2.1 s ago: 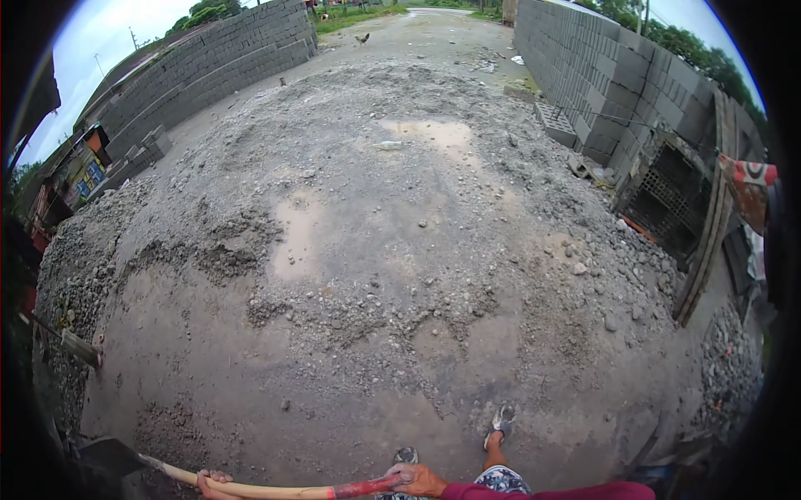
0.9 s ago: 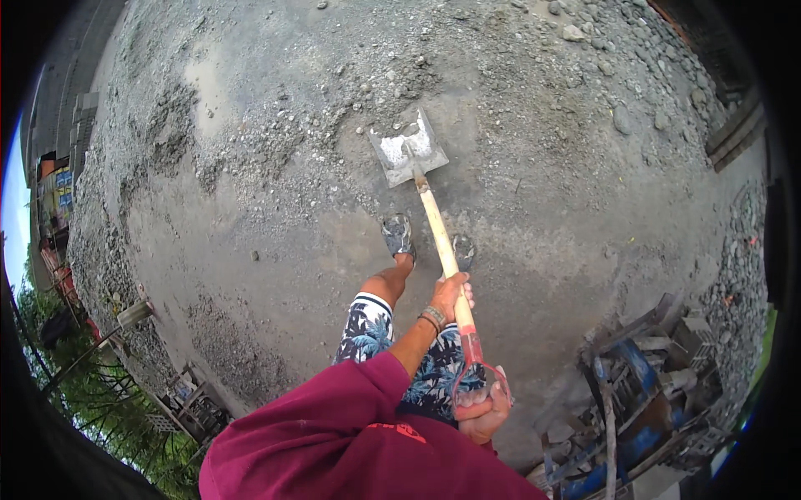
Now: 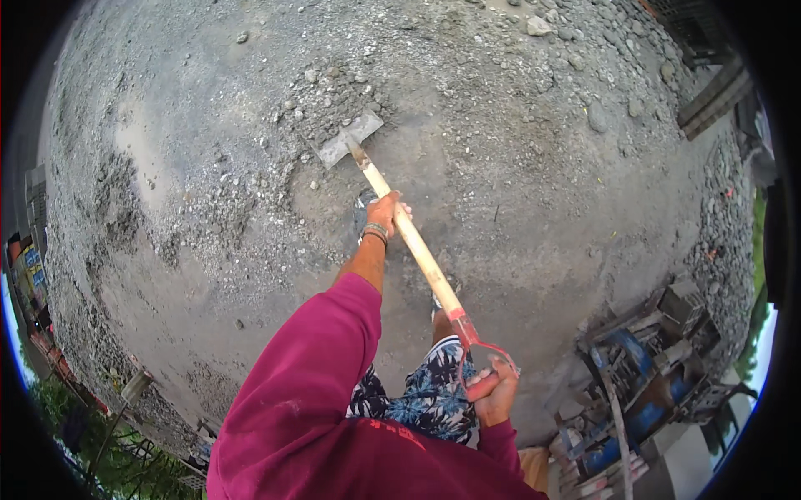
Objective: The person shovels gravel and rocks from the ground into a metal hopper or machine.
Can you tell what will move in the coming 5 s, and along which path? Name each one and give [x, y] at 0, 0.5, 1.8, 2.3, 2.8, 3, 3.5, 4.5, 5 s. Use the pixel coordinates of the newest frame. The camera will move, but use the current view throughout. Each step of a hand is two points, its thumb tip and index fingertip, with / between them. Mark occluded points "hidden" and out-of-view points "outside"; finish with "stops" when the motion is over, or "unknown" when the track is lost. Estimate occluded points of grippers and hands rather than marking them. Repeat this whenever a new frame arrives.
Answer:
wooden shovel with red handle: [414, 242] [424, 294] [332, 456] [500, 405] [523, 384] [527, 365] [534, 340] [516, 337] [526, 323]
left hand: [398, 192]/[397, 199] [403, 242]/[401, 247] [301, 416]/[303, 420] [500, 375]/[496, 373] [517, 379]/[512, 379] [517, 357]/[514, 359] [522, 338]/[519, 340] [506, 335]/[500, 337] [526, 311]/[518, 313]
right hand: [500, 357]/[497, 355] [516, 389]/[514, 390] [418, 495]/[415, 484] [517, 490]/[517, 477] [548, 468]/[544, 454] [550, 456]/[548, 441] [561, 439]/[557, 424] [541, 441]/[536, 426] [554, 403]/[550, 394]

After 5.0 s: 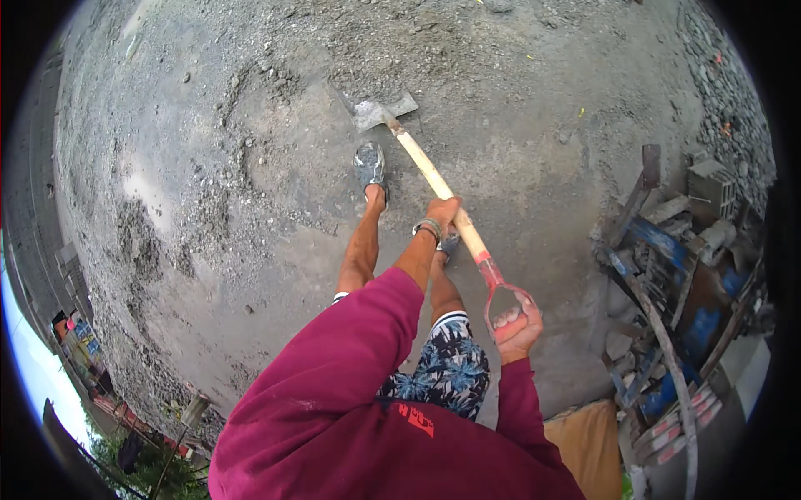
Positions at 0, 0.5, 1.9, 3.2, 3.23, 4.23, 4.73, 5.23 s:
wooden shovel with red handle: [453, 206] [440, 207] [404, 293] [493, 208] [495, 205] [473, 193] [496, 242] [387, 391]
left hand: [460, 198]/[457, 205] [436, 174]/[434, 177] [390, 232]/[387, 239] [497, 225]/[494, 229] [498, 226]/[494, 231] [475, 166]/[469, 172] [479, 200]/[477, 203] [344, 353]/[344, 357]
right hand: [528, 302]/[521, 291] [505, 306]/[505, 308] [479, 408]/[483, 388] [556, 336]/[543, 320] [558, 338]/[545, 321] [528, 308]/[526, 305] [576, 340]/[578, 340] [476, 426]/[488, 422]

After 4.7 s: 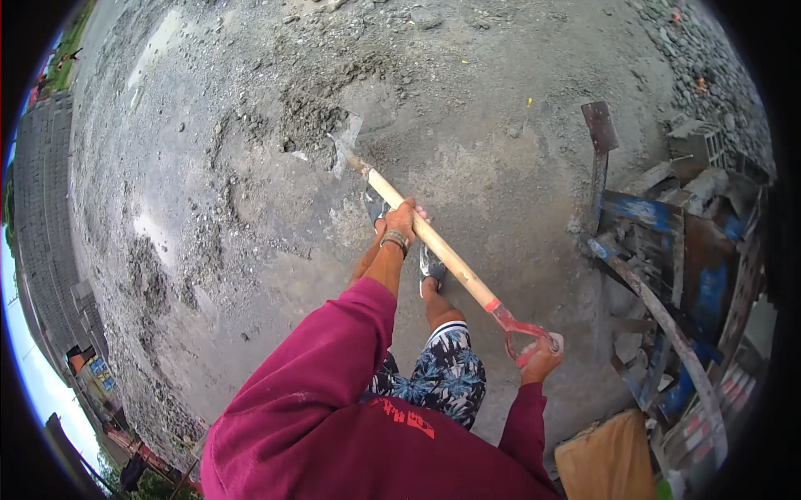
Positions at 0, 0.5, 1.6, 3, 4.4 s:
wooden shovel with red handle: [429, 236] [331, 388] [477, 260] [461, 123] [467, 157]
left hand: [413, 201]/[414, 205] [307, 359]/[308, 364] [486, 264]/[467, 251] [477, 157]/[479, 164] [462, 131]/[460, 137]
right hand: [539, 336]/[543, 336] [403, 424]/[412, 418] [549, 403]/[541, 392] [556, 212]/[537, 203] [552, 255]/[551, 255]

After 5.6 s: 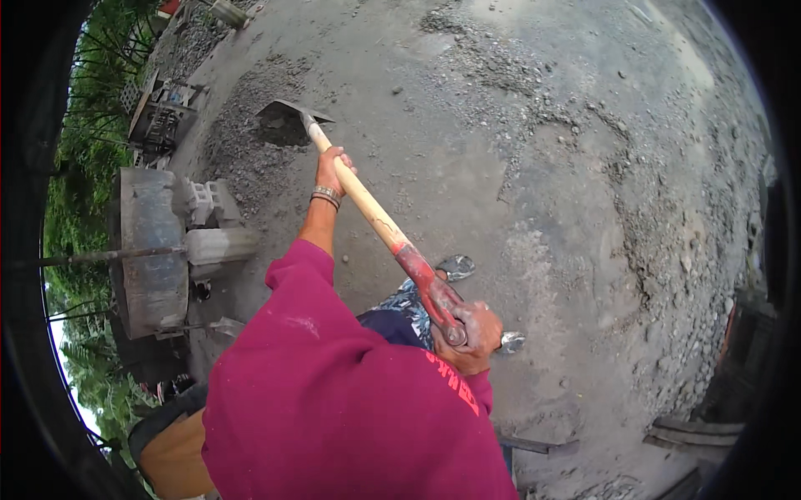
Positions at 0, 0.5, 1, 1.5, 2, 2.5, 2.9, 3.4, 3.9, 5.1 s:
wooden shovel with red handle: [372, 211] [481, 241] [542, 405] [571, 415] [616, 386] [623, 380] [587, 370] [598, 360] [568, 403] [544, 365]
left hand: [348, 148]/[347, 153] [482, 214]/[478, 217] [536, 399]/[537, 384] [554, 415]/[550, 412] [595, 379]/[592, 379] [610, 377]/[605, 376] [602, 374]/[592, 371] [604, 359]/[600, 357] [583, 389]/[579, 388] [549, 332]/[544, 332]
right hand: [448, 319]/[461, 317] [509, 387]/[517, 376] [463, 487]/[464, 478] [513, 488]/[513, 476] [573, 447]/[575, 437] [590, 437]/[588, 432] [534, 434]/[532, 432] [521, 429]/[522, 427] [488, 486]/[488, 487] [501, 474]/[506, 462]

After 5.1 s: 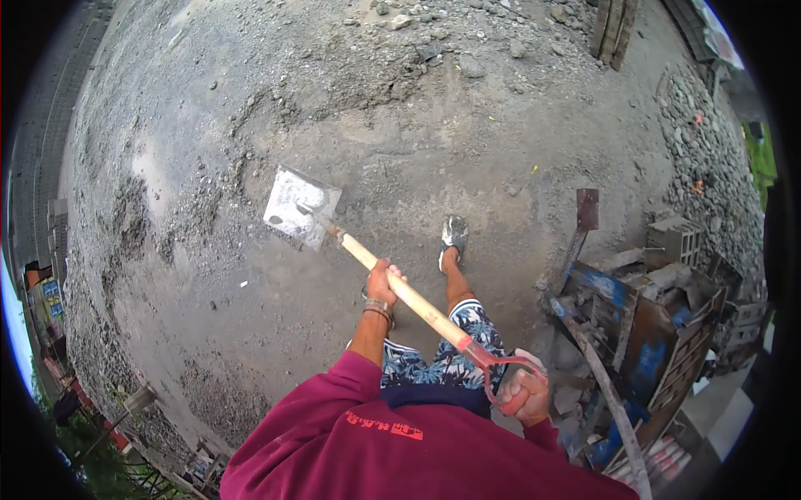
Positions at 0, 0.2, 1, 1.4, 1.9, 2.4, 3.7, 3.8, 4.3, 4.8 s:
wooden shovel with red handle: [402, 289] [485, 245] [464, 155] [466, 190] [455, 137] [438, 172] [281, 380] [262, 395] [327, 290] [349, 181]
left hand: [386, 260]/[387, 265] [477, 224]/[476, 230] [487, 191]/[487, 194] [491, 222]/[487, 225] [466, 154]/[464, 160] [435, 146]/[432, 152] [249, 366]/[253, 371] [227, 390]/[232, 394] [326, 264]/[328, 267] [373, 189]/[372, 194]
right hand: [523, 372]/[518, 353] [563, 345]/[559, 332] [549, 226]/[540, 222] [545, 272]/[535, 267] [516, 193]/[510, 191] [494, 256]/[492, 257] [340, 392]/[336, 376] [310, 390]/[306, 376] [440, 382]/[439, 358] [410, 237]/[414, 231]

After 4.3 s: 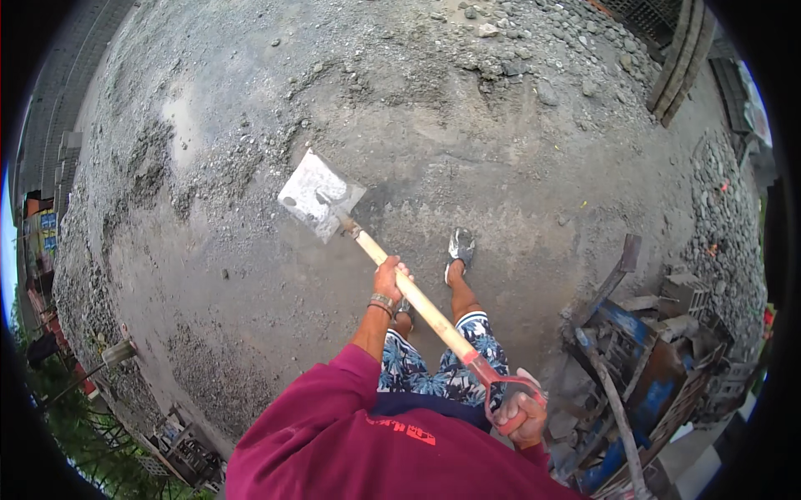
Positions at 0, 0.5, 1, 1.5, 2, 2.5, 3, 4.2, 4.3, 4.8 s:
wooden shovel with red handle: [407, 287] [454, 179] [437, 143] [429, 133] [421, 119] [400, 67] [405, 90] [245, 324] [231, 340] [186, 324]
left hand: [397, 258]/[397, 261] [467, 192]/[465, 198] [453, 164]/[453, 168] [438, 147]/[438, 153] [432, 139]/[431, 145] [409, 84]/[409, 90] [400, 83]/[399, 89] [239, 304]/[243, 307] [223, 321]/[227, 325] [169, 307]/[175, 309]
right hand: [525, 394]/[522, 371] [528, 252]/[523, 247] [521, 191]/[513, 187] [499, 169]/[493, 167] [487, 169]/[483, 165] [448, 87]/[455, 89] [476, 142]/[474, 143] [312, 350]/[312, 341] [286, 361]/[280, 347] [269, 345]/[275, 333]

